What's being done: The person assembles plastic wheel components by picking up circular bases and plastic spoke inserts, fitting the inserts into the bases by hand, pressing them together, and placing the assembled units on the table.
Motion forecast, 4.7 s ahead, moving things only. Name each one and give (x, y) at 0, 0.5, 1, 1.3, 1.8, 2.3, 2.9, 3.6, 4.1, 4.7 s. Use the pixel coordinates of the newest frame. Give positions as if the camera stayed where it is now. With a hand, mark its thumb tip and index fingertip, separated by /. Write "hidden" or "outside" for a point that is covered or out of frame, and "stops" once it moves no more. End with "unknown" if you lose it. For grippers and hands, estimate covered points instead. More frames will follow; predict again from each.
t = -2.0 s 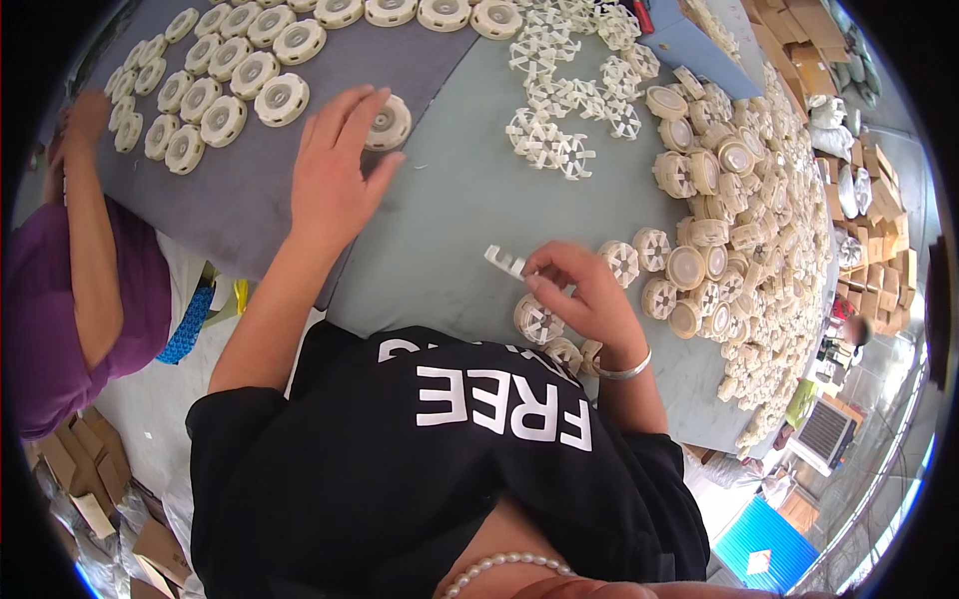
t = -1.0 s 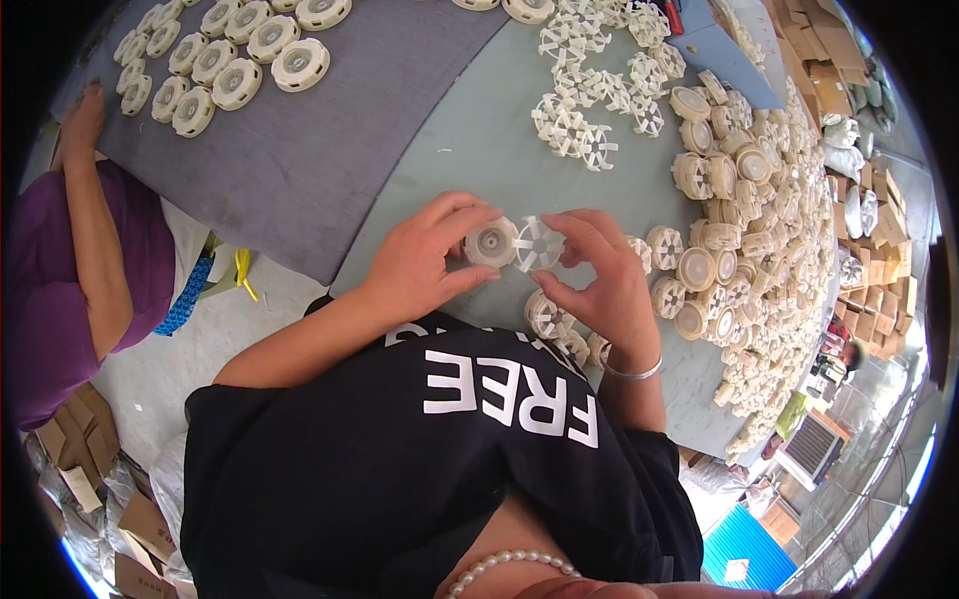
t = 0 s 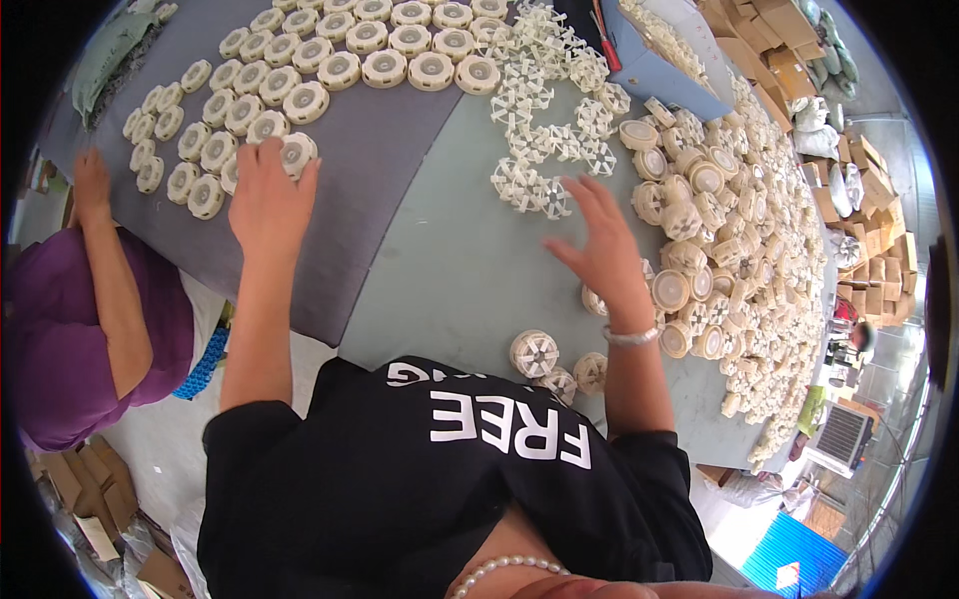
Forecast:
cream round wheel base: (295, 154) (323, 161) (477, 303) (477, 302) (477, 303) (618, 241) hidden hidden hidden hidden
white spoke insert: hidden (534, 280) (537, 299) (519, 301) (480, 302) (618, 241) hidden hidden hidden hidden
cream round wheel base: (207, 195) (207, 195) (207, 195) (207, 195) (207, 195) (207, 195) (326, 197) (516, 271) (502, 303) (544, 293)
cream round wheel base: (235, 174) (235, 174) (235, 174) (235, 174) (235, 174) (235, 174) (377, 201) (433, 250) stops
white spoke insert: hidden hidden hidden hidden hidden hidden (539, 270) (560, 291) (506, 304) (544, 294)
white spoke insert: hidden hidden hidden hidden hidden hidden (526, 229) (555, 253) stops
left hand: (313, 162)/(279, 140) (340, 178)/(310, 154) (480, 333)/(485, 279) (475, 325)/(478, 283) (473, 318)/(472, 275) (307, 205)/(280, 182) (365, 224)/(349, 181) (511, 305)/(522, 247) (499, 329)/(505, 271) (465, 304)/(463, 239)
right hand: (557, 221)/(569, 185) (535, 287)/(536, 246) (546, 328)/(540, 280) (523, 331)/(527, 279) (492, 333)/(492, 283) (604, 272)/(617, 237) (543, 293)/(540, 241) (560, 316)/(568, 268) (520, 332)/(519, 288) (552, 323)/(562, 277)

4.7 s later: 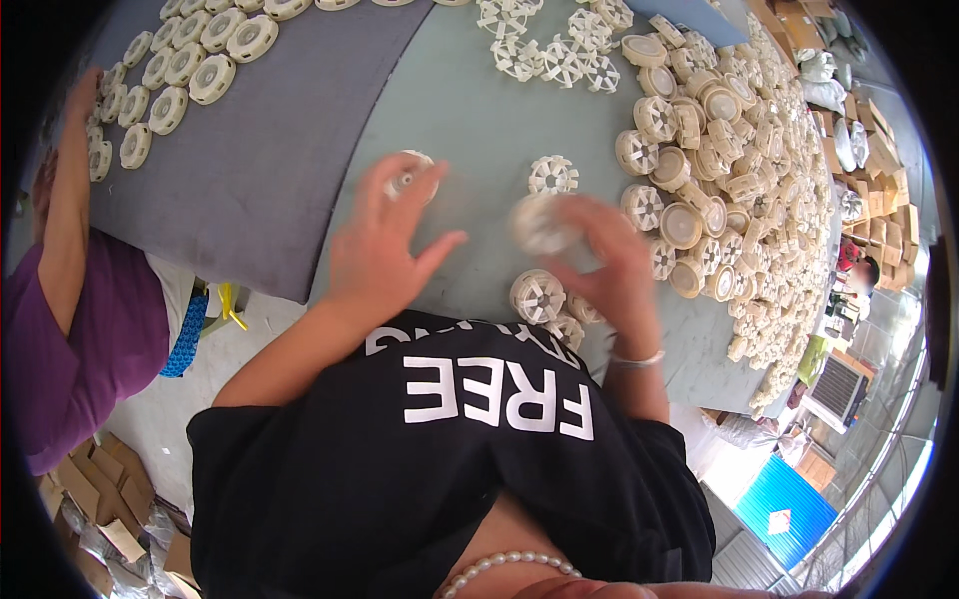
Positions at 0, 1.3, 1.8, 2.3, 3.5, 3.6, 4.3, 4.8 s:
cream round wheel base: (409, 177) (462, 217) (461, 216) (463, 220) hidden hidden hidden hidden
white spoke insert: (553, 177) (562, 188) (559, 185) (507, 216) hidden hidden hidden hidden
white spoke insert: hidden hidden hidden (505, 182) (507, 191) (507, 198) (528, 228) (519, 233)
cream round wheel base: hidden hidden hidden (326, 143) (326, 143) (326, 143) (451, 231) (448, 230)
left hand: (451, 240)/(445, 165) (463, 253)/(467, 188) (461, 253)/(463, 188) (460, 241)/(457, 187) (351, 267)/(344, 233) (359, 231)/(343, 184) (449, 265)/(456, 202) (443, 253)/(455, 228)
right hand: (551, 258)/(562, 206) (567, 215)/(565, 165) (557, 212)/(573, 151) (514, 250)/(518, 181) (508, 223)/(521, 158) (506, 227)/(510, 170) (534, 261)/(540, 205) (527, 268)/(533, 211)

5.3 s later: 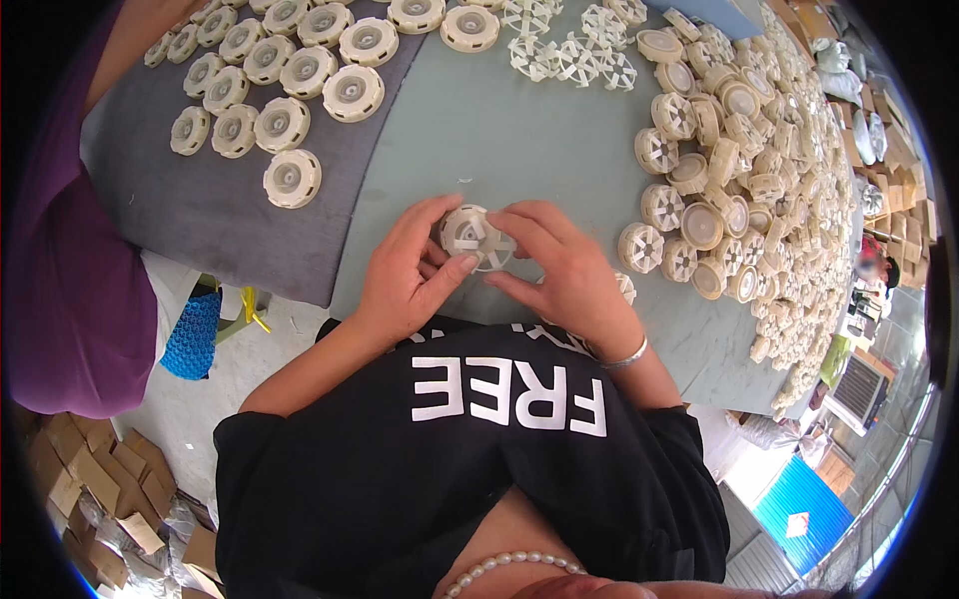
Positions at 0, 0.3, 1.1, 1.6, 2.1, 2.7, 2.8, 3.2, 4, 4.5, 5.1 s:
cream round wheel base: (292, 178) (292, 178) (294, 176) (466, 234) (470, 236) (468, 234) (469, 237) hidden hidden hidden hidden
white spoke insert: hidden hidden hidden (562, 182) (564, 196) (474, 233) (472, 235) hidden hidden hidden hidden
cream round wheel base: (307, 72) (307, 72) (307, 72) (307, 72) (307, 72) (307, 72) (307, 72) (307, 72) (441, 182) (469, 242) (467, 245)
cream round wheel base: (354, 93) (354, 93) (354, 93) (354, 93) (354, 93) (354, 93) (354, 93) (354, 93) (488, 143) (496, 180) (496, 180)
white spoke insert: hidden hidden hidden (565, 137) (565, 137) (565, 137) (565, 137) (565, 137) (576, 196) (565, 205) (470, 245)
left hand: (471, 260)/(458, 202) (461, 244)/(462, 191) (328, 183)/(283, 144) (477, 265)/(483, 208) (475, 270)/(475, 210) (463, 252)/(463, 198) (461, 251)/(465, 197) (355, 127)/(328, 83) (449, 210)/(440, 146) (476, 275)/(476, 214) (459, 256)/(466, 205)
right hand: (496, 277)/(496, 219) (482, 267)/(490, 211) (574, 92)/(597, 61) (575, 210)/(591, 183) (565, 223)/(571, 173) (482, 266)/(481, 216) (479, 266)/(480, 216) (678, 170)/(710, 142) (581, 196)/(600, 167) (570, 241)/(571, 183) (484, 281)/(476, 223)

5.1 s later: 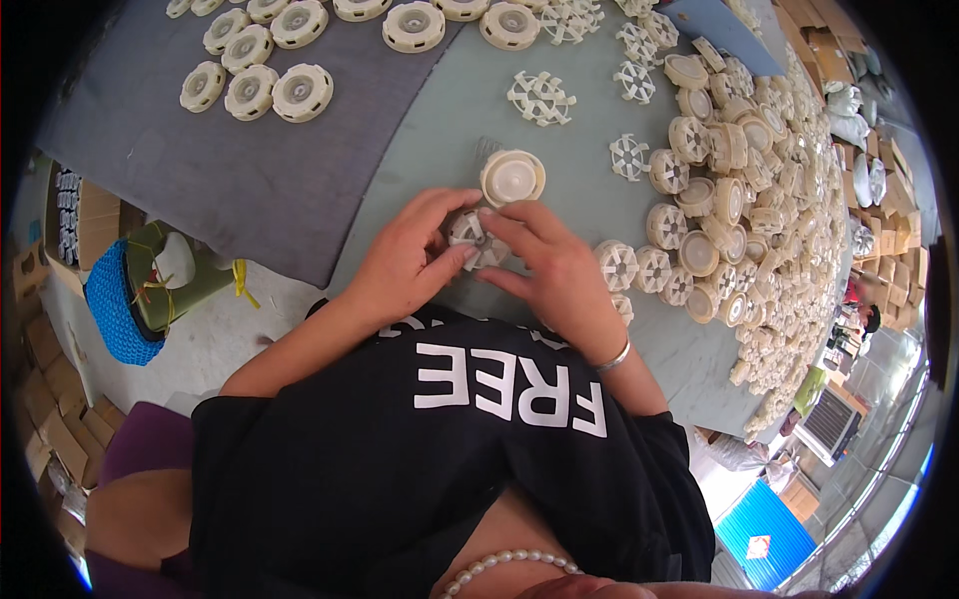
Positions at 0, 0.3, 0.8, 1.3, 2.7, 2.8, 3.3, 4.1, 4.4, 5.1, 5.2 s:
cream round wheel base: (477, 240) (517, 288) (522, 297) stops
cream round wheel base: (512, 178) (512, 178) (539, 194) (481, 238) (482, 235) (482, 234) (482, 236) (490, 237) (593, 212) hidden hidden
white spoke insert: (479, 240) (517, 288) (522, 297) stops
white spoke insert: (628, 157) (628, 157) (628, 157) (628, 157) (628, 157) (628, 157) (558, 202) (492, 235) (593, 212) hidden hidden
small metal spring: (487, 150) (487, 150) (486, 163) hidden (483, 231) (484, 234) (482, 237) hidden hidden hidden hidden
cream round wheel base: (303, 93) (303, 93) (303, 93) (303, 93) (303, 93) (303, 93) (303, 93) (303, 93) (303, 93) (469, 218) (472, 217)
white spoke insert: (541, 97) (541, 97) (541, 97) (541, 97) (541, 97) (541, 97) (541, 97) (541, 97) (541, 97) (535, 175) (536, 174)
left hand: (464, 250)/(476, 199) (452, 243)/(463, 187) (476, 176)/(497, 139) (523, 209)/(527, 163) (476, 260)/(484, 212) (474, 259)/(481, 221) (474, 262)/(485, 220) (480, 258)/(480, 203) (415, 193)/(399, 135) (472, 256)/(481, 185) (472, 248)/(482, 181)
right hand: (487, 278)/(486, 218) (528, 307)/(520, 245) (557, 188)/(538, 197) (521, 229)/(521, 202) (507, 239)/(501, 222) (527, 230)/(524, 210) (570, 203)/(563, 187) (498, 274)/(501, 218) (594, 237)/(607, 190) (559, 179)/(574, 147) (556, 194)/(573, 149)

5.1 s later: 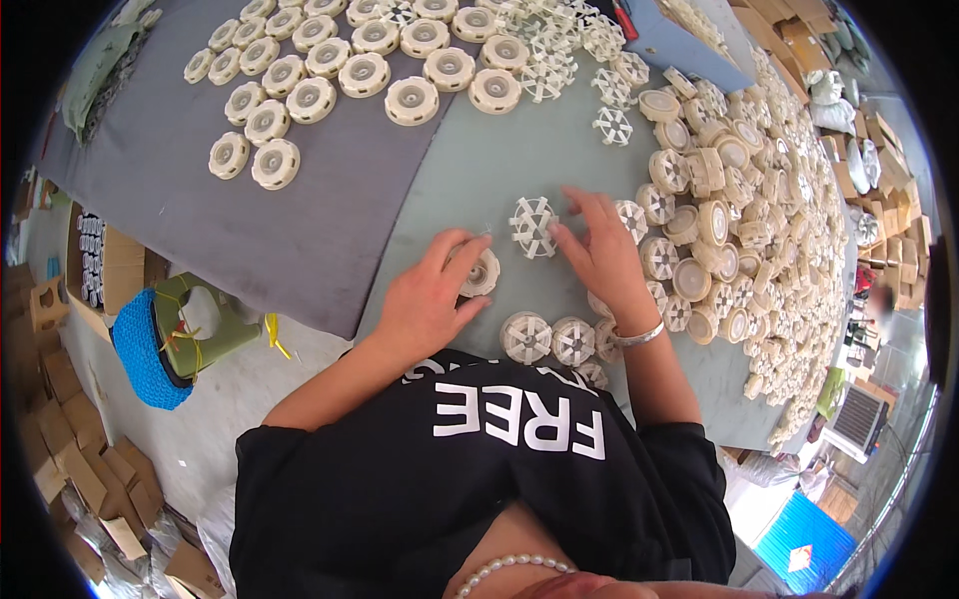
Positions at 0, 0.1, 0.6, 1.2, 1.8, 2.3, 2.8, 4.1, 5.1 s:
white spoke insert: (533, 226) (534, 225) (548, 239) (484, 271) hidden hidden hidden hidden hidden
white spoke insert: hidden hidden hidden (546, 231) (546, 231) (548, 268) (532, 267) (512, 310) (512, 310)
cream round wheel base: (412, 100) (412, 100) (412, 100) (412, 100) (412, 100) (472, 245) (477, 266) (512, 310) (512, 310)
cream round wheel base: (494, 91) (494, 91) (494, 91) (494, 91) (494, 91) (494, 91) (494, 91) (490, 244) (494, 251)
white spoke insert: (613, 126) (613, 126) (613, 126) (613, 126) (613, 126) (613, 126) (613, 126) (554, 254) (494, 251)
left hand: (482, 305)/(485, 240) (482, 298)/(486, 236) (476, 307)/(481, 240) (469, 285)/(472, 238) (417, 150)/(390, 105) (474, 275)/(467, 217) (482, 280)/(471, 236) (493, 280)/(496, 223) (481, 262)/(477, 213)
right hand: (555, 228)/(567, 196) (554, 242)/(565, 199) (560, 270)/(566, 221) (482, 305)/(493, 256) (644, 228)/(674, 188) (552, 296)/(556, 247) (537, 297)/(545, 244) (559, 286)/(557, 234) (520, 272)/(495, 227)

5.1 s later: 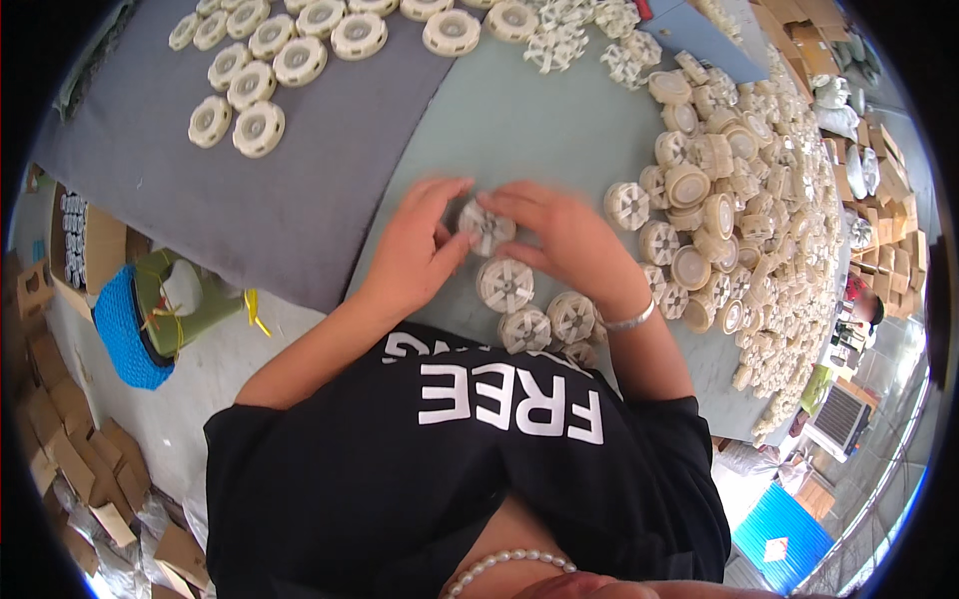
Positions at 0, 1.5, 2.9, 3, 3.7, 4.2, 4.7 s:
cream round wheel base: (485, 225) hidden (573, 268) stops
white spoke insert: (485, 225) hidden (573, 268) stops
cream round wheel base: (451, 31) (480, 204) (523, 250) stops
white spoke insert: hidden (481, 204) (523, 250) stops
cream round wheel base: (258, 129) (258, 129) (467, 188) (466, 189) (575, 214) stops
white spoke insert: hidden (596, 142) (543, 171) (508, 192) (575, 214) stops
cream round wheel base: (210, 121) (210, 121) (210, 121) (210, 121) (210, 121) (305, 141) (467, 224)
bunch of white spoke inserts: hidden hidden hidden hidden (548, 46) (538, 107) (556, 151)
left hand: (470, 236)/(467, 184) (467, 219)/(467, 173) (470, 210)/(460, 169) (462, 204)/(455, 165) (371, 162)/(333, 116) (326, 156)/(289, 117) (481, 254)/(468, 182)
right hand: (511, 247)/(487, 199) (484, 237)/(483, 177) (540, 200)/(540, 145) (514, 221)/(506, 157) (546, 197)/(540, 144) (530, 147)/(531, 98) (559, 197)/(562, 150)

